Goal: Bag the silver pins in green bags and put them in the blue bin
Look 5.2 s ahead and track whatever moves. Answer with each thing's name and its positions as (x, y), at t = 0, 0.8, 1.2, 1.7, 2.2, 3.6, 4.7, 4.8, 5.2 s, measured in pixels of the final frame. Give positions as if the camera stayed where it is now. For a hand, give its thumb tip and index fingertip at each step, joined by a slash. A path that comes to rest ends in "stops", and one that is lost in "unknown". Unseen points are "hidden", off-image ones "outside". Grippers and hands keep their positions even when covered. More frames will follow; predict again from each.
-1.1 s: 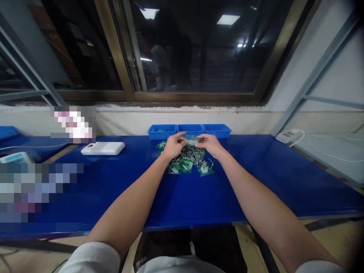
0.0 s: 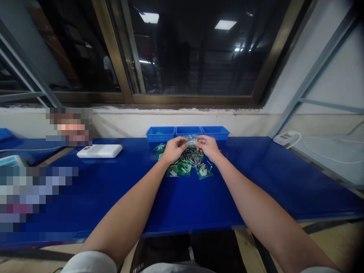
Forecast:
small green plastic bag: (191, 140) (165, 126) hidden hidden hidden hidden hidden hidden hidden
small green plastic bag: (204, 172) (204, 172) (204, 172) (204, 172) (202, 170) (190, 143) (191, 141) (191, 141) (177, 127)
left hand: (188, 144)/(188, 140) (173, 138)/(165, 125) (176, 141)/(174, 133) (185, 149)/(188, 146) (185, 150)/(188, 147) (186, 143)/(186, 143) (187, 143)/(187, 143) (186, 142)/(186, 143) (175, 137)/(174, 131)
right hand: (193, 142)/(195, 139) (195, 140)/(196, 142) (195, 147)/(196, 146) (209, 179)/(205, 166) (204, 175)/(206, 170) (194, 146)/(193, 143) (194, 141)/(196, 140) (195, 140)/(196, 140) (198, 140)/(198, 141)

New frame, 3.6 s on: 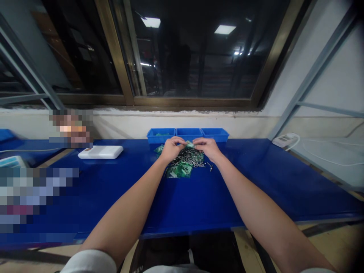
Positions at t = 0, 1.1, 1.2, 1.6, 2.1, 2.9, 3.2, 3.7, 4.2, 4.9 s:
small green plastic bag: (190, 145) (191, 143) (191, 143) (177, 129) hidden hidden hidden hidden hidden hidden
left hand: (186, 145)/(186, 144) (187, 144)/(187, 144) (186, 144)/(186, 145) (175, 138)/(174, 132) (177, 143)/(175, 136) (183, 152)/(182, 149) (185, 155)/(185, 150) (186, 156)/(187, 149) (183, 150)/(186, 147) (182, 144)/(184, 140)
right hand: (194, 147)/(193, 144) (194, 142)/(196, 141) (195, 141)/(196, 141) (198, 142)/(198, 143) (200, 145)/(199, 145) (196, 154)/(195, 151) (193, 149)/(194, 145) (192, 150)/(191, 149) (192, 149)/(191, 151) (193, 146)/(194, 143)

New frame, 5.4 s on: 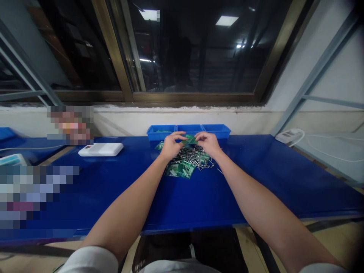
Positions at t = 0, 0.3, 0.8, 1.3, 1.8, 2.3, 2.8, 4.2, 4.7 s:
small green plastic bag: (190, 140) (190, 140) (190, 140) (159, 130) (159, 130) hidden hidden hidden hidden
small green plastic bag: hidden hidden hidden hidden hidden (187, 147) (188, 146) (192, 140) (190, 137)
left hand: (186, 142)/(188, 140) (187, 140)/(188, 137) (187, 140)/(186, 136) (173, 133)/(163, 124) (176, 142)/(178, 138) (189, 150)/(187, 146) (185, 145)/(186, 141) (187, 142)/(188, 141) (190, 142)/(187, 136)
right hand: (194, 141)/(196, 141) (193, 141)/(194, 139) (194, 138)/(196, 138) (196, 140)/(196, 140) (198, 144)/(197, 144) (192, 148)/(191, 147) (191, 150)/(192, 146) (194, 143)/(193, 136) (193, 139)/(196, 143)

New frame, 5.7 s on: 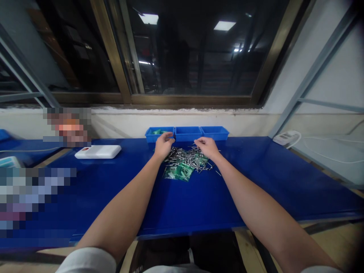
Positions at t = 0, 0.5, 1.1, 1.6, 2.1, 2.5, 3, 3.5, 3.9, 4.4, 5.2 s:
small green plastic bag: (185, 173) (185, 173) (185, 173) (184, 166) (190, 149) (194, 141) (190, 142) (190, 143) (189, 139) (183, 142) (172, 136)
left hand: (174, 140)/(173, 133) (187, 152)/(187, 148) (182, 146)/(184, 145) (179, 142)/(181, 141) (180, 141)/(182, 141) (190, 147)/(189, 146) (180, 144)/(186, 144) (180, 144)/(185, 138) (187, 142)/(184, 136) (178, 139)/(178, 138) (168, 141)/(171, 134)
right hand: (195, 142)/(195, 145) (198, 148)/(198, 150) (187, 174)/(184, 163) (183, 175)/(177, 164) (186, 150)/(187, 147) (190, 142)/(192, 137) (194, 143)/(194, 143) (194, 145)/(193, 139) (193, 141)/(193, 141) (194, 140)/(195, 144) (192, 145)/(193, 148)

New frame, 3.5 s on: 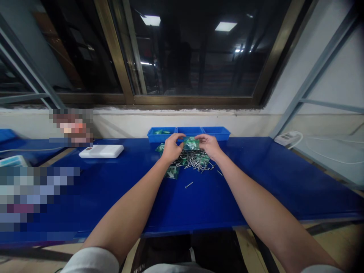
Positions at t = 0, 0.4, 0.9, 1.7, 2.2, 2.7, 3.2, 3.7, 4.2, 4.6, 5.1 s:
small green plastic bag: (191, 143) (190, 139) (184, 142) (173, 136) (168, 133) (164, 120) (165, 133) hidden hidden hidden hidden
left hand: (182, 143)/(187, 138) (188, 142)/(186, 136) (180, 139)/(180, 138) (170, 141)/(172, 134) (166, 135)/(163, 131) (162, 126)/(162, 125) (172, 138)/(173, 136) (183, 146)/(182, 145) (186, 152)/(185, 147) (194, 163)/(193, 150) (186, 154)/(184, 147)
right hand: (196, 145)/(195, 139) (194, 140)/(195, 141) (195, 140)/(197, 144) (194, 145)/(195, 148) (193, 145)/(194, 148) (192, 146)/(193, 150) (195, 147)/(194, 149) (193, 158)/(191, 152) (192, 154)/(193, 155) (194, 160)/(192, 150) (191, 155)/(192, 149)

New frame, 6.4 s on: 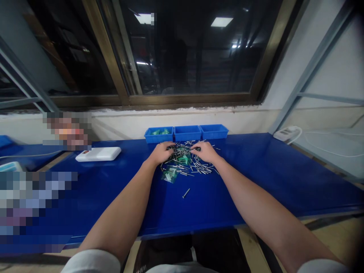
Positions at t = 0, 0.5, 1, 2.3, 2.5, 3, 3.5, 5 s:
silver pin: hidden (190, 142) (190, 143) (207, 133) (206, 130) hidden hidden hidden
left hand: (172, 149)/(175, 144) (170, 146)/(171, 140) (189, 147)/(189, 146) (170, 141)/(172, 139) (172, 143)/(173, 140) (176, 147)/(177, 145) (189, 157)/(186, 148) (187, 145)/(187, 144)
right hand: (191, 151)/(190, 150) (192, 143)/(191, 144) (190, 143)/(192, 143) (208, 135)/(208, 132) (209, 135)/(211, 130) (206, 137)/(210, 128) (189, 150)/(191, 146) (191, 140)/(191, 143)

